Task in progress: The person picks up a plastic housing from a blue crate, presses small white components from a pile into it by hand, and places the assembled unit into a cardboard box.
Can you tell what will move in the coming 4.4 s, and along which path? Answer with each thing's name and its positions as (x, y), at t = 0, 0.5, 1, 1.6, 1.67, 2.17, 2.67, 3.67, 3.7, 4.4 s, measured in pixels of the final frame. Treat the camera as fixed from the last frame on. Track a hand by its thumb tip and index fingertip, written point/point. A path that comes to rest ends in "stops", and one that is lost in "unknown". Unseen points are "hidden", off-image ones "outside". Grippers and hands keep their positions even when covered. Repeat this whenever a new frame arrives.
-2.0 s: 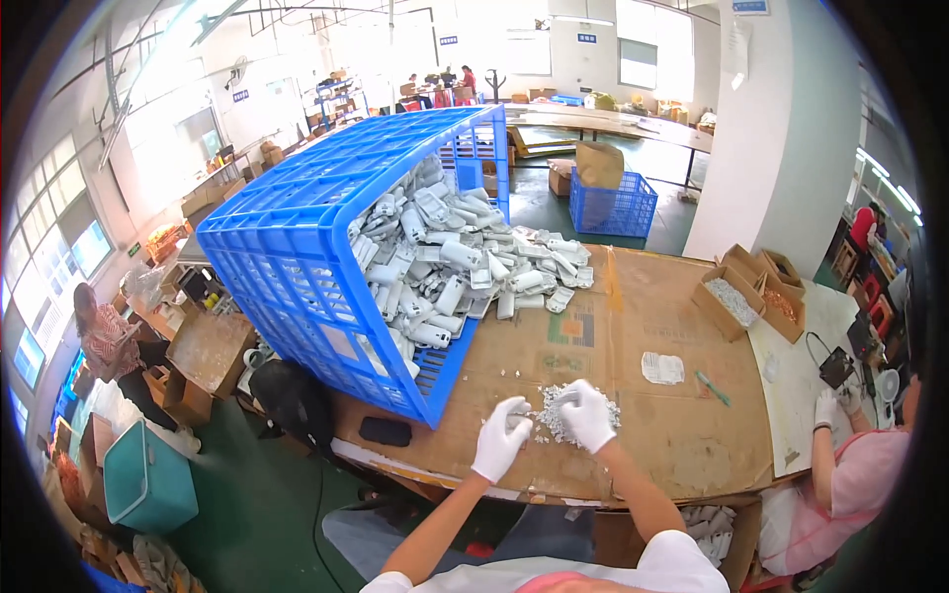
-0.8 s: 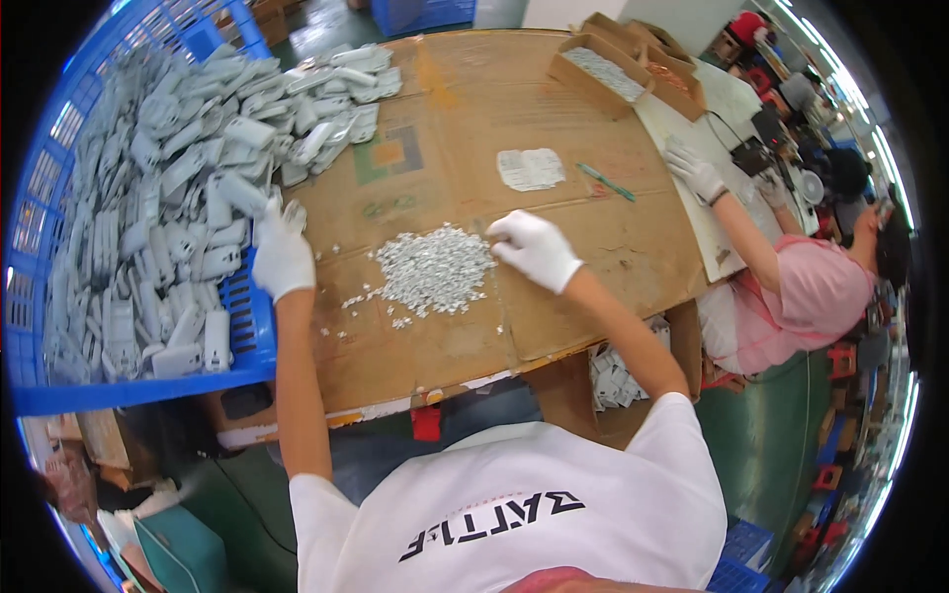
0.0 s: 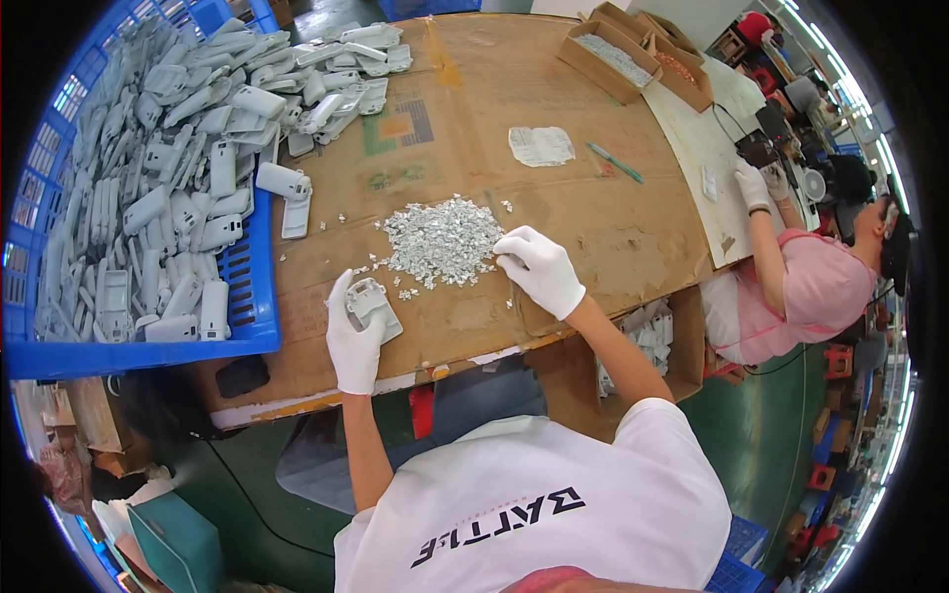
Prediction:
white plastic housing: (372, 308) (383, 328) (380, 303) (386, 297) (384, 294) (374, 319) (366, 294) (370, 302) stops
left hand: (373, 317)/(350, 272) (387, 323)/(373, 296) (387, 294)/(367, 277) (385, 296)/(367, 281) (385, 297)/(367, 281) (373, 312)/(367, 298) (374, 300)/(357, 285) (378, 307)/(363, 293) stops
right hand: (504, 256)/(502, 251) (502, 267)/(502, 264) (382, 289)/(374, 288) (374, 290)/(367, 282) (371, 286)/(361, 275) (379, 304)/(352, 281) (371, 285)/(351, 276) (374, 306)/(346, 290) (375, 306)/(345, 289) (376, 299)/(354, 292)

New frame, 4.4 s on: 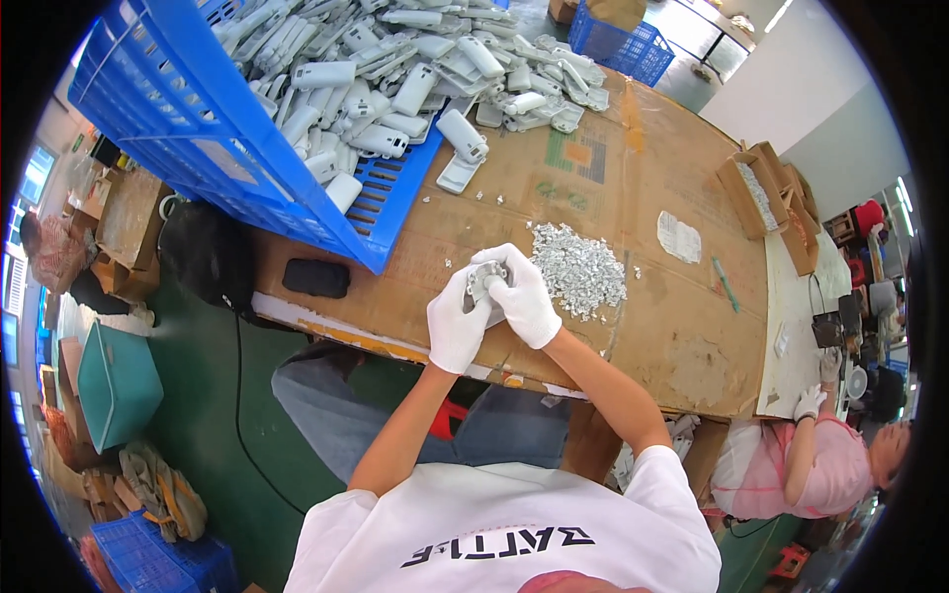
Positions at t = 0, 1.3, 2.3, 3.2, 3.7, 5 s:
white plastic housing: (488, 285) (778, 321) (778, 321) (778, 321) (778, 321) hidden
white plastic housing: (457, 175) (457, 181) (543, 318) (516, 308) (560, 219) (571, 237)
left hand: (488, 292)/(479, 269) (455, 192)/(451, 184) (530, 313)/(531, 277) (516, 301)/(510, 272) (534, 227)/(544, 197) (557, 247)/(561, 228)
right hand: (493, 282)/(478, 264) (697, 273)/(696, 265) (630, 265)/(630, 263) (525, 288)/(524, 283) (547, 218)/(553, 203) (571, 245)/(560, 215)

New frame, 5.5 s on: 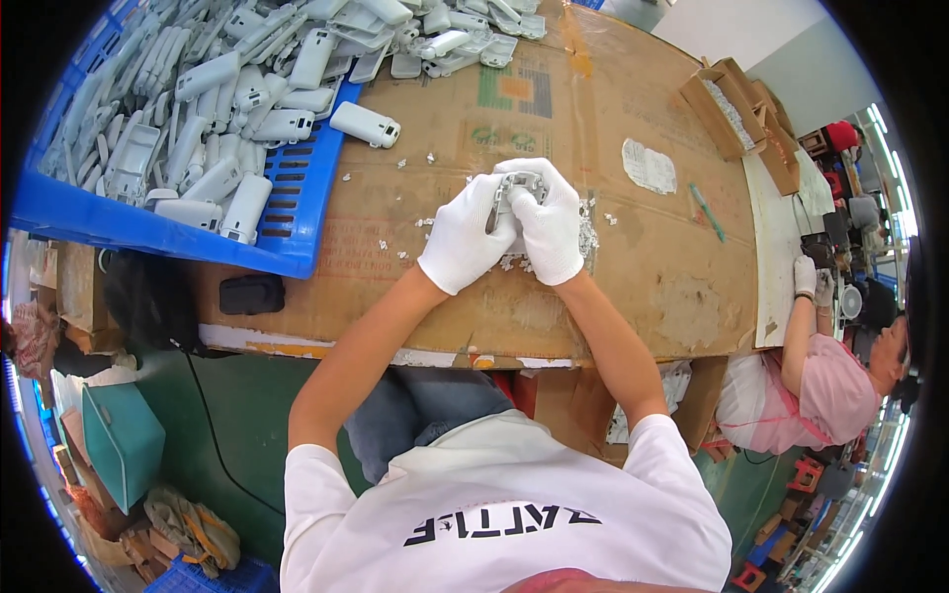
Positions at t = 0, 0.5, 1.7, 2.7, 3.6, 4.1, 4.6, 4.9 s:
white plastic housing: (513, 199) (581, 200) (770, 263) stops
white plastic housing: (365, 125) (365, 125) (472, 293) (466, 314) (469, 317) (476, 324) (485, 348) (494, 310)
left hand: (506, 208)/(507, 188) (436, 166)/(446, 131) (469, 293)/(460, 256) (481, 313)/(468, 271) (464, 321)/(458, 294) (475, 308)/(472, 295) (482, 331)/(472, 322) (482, 317)/(472, 285)
right hand: (516, 194)/(501, 171) (597, 179)/(597, 157) (601, 223)/(609, 226) (476, 305)/(479, 300) (472, 299)/(483, 272) (489, 306)/(489, 295) (491, 327)/(493, 314) (498, 300)/(486, 281)

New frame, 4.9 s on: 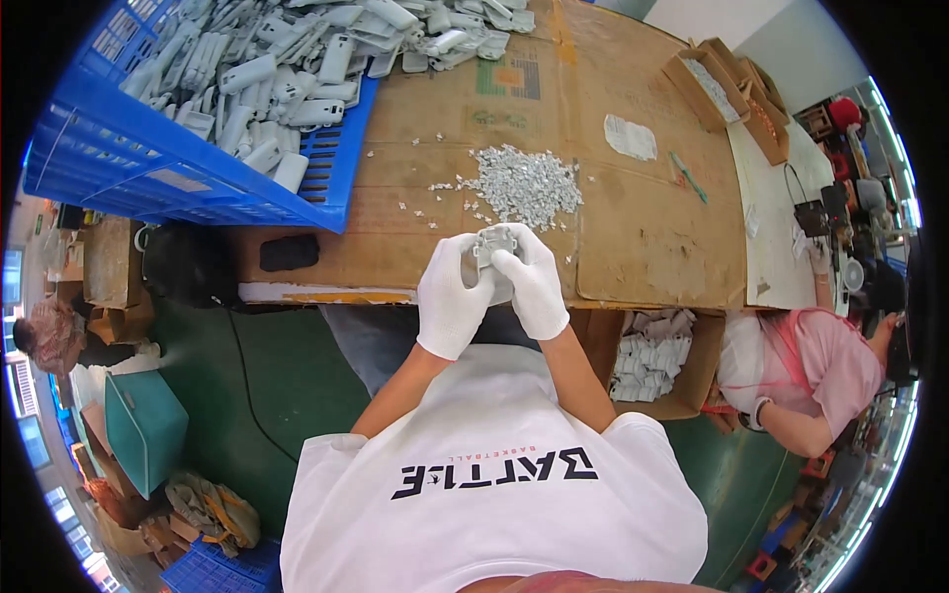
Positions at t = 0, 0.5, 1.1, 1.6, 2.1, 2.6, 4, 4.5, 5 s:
white plastic housing: (494, 259) (494, 272) (518, 268) (744, 228) stops
white plastic housing: hidden hidden hidden hidden (413, 68) (418, 234) (480, 248) (458, 133) (476, 149)
left hand: (486, 270)/(477, 244) (492, 281)/(480, 259) (526, 281)/(514, 257) (451, 64)/(449, 50) (428, 71)/(419, 63) (421, 232)/(408, 228) (485, 247)/(479, 226) (456, 141)/(453, 141) (472, 153)/(466, 124)
right hand: (499, 255)/(488, 240) (492, 263)/(491, 257) (521, 263)/(520, 257) (748, 219)/(753, 210) (578, 178)/(583, 175) (573, 173)/(571, 176) (489, 236)/(488, 231) (502, 173)/(505, 169) (499, 162)/(503, 155)

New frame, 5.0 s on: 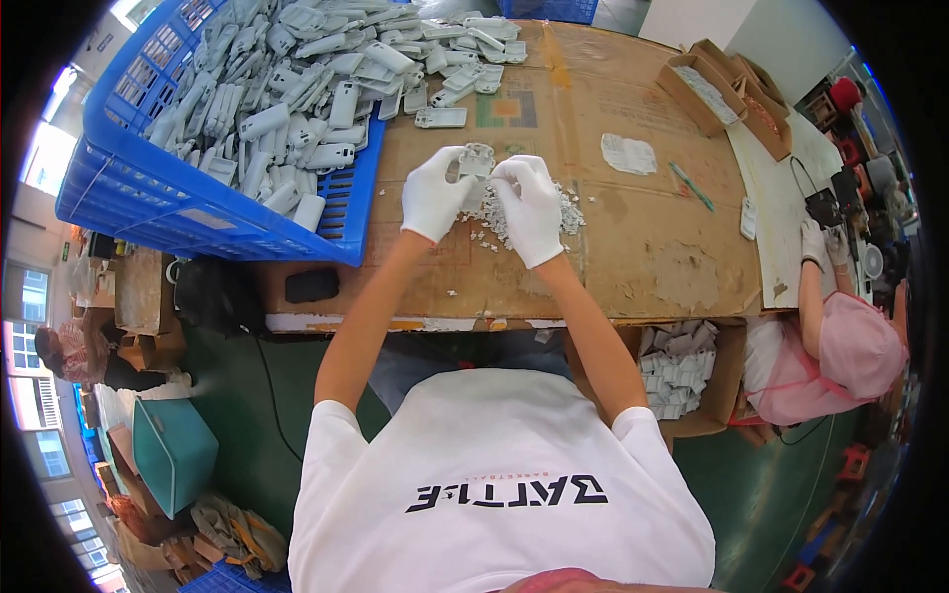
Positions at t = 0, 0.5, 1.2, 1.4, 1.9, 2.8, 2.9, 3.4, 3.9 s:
white plastic housing: (474, 172) (494, 182) (492, 179) (493, 184) (491, 204) (513, 207) (516, 205) (524, 210) (586, 220)
left hand: (471, 176)/(464, 149) (489, 184)/(484, 159) (494, 186)/(486, 162) (497, 193)/(489, 167) (491, 201)/(490, 185) (509, 213)/(509, 181) (510, 210)/(510, 179) (520, 215)/(522, 190) (574, 221)/(580, 191)
right hand: (495, 182)/(498, 175) (510, 179)/(510, 171) (502, 171)/(503, 164) (504, 172)/(509, 164) (507, 197)/(503, 179) (514, 200)/(512, 196) (516, 198)/(513, 193) (524, 206)/(520, 199) (580, 217)/(577, 210)

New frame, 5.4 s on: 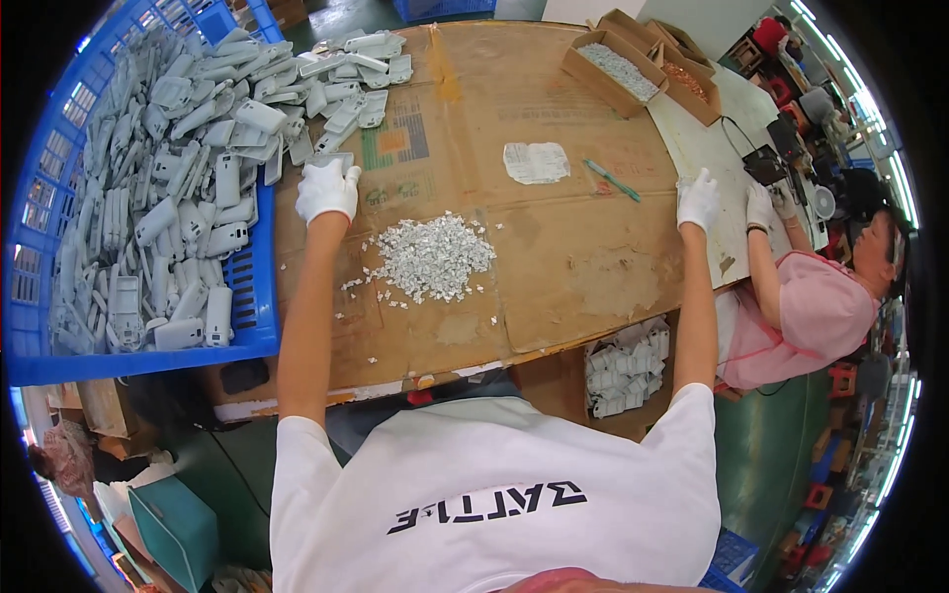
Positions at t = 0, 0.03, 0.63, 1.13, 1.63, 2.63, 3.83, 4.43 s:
white plastic housing: (331, 162) (332, 162) (348, 185) (371, 256) (382, 305) (390, 312) (411, 308) (419, 326)
left hand: (355, 169)/(336, 169) (356, 167)/(336, 169) (337, 172)/(323, 167) (361, 240)/(362, 230) (385, 280)/(377, 264) (398, 303)/(383, 278) (405, 302)/(403, 278) (415, 318)/(406, 283)
right hand: (686, 181)/(702, 177) (688, 182)/(702, 177) (502, 215)/(502, 210) (487, 207)/(491, 206) (403, 290)/(401, 285) (405, 285)/(405, 279) (416, 285)/(413, 276) (422, 295)/(421, 292)

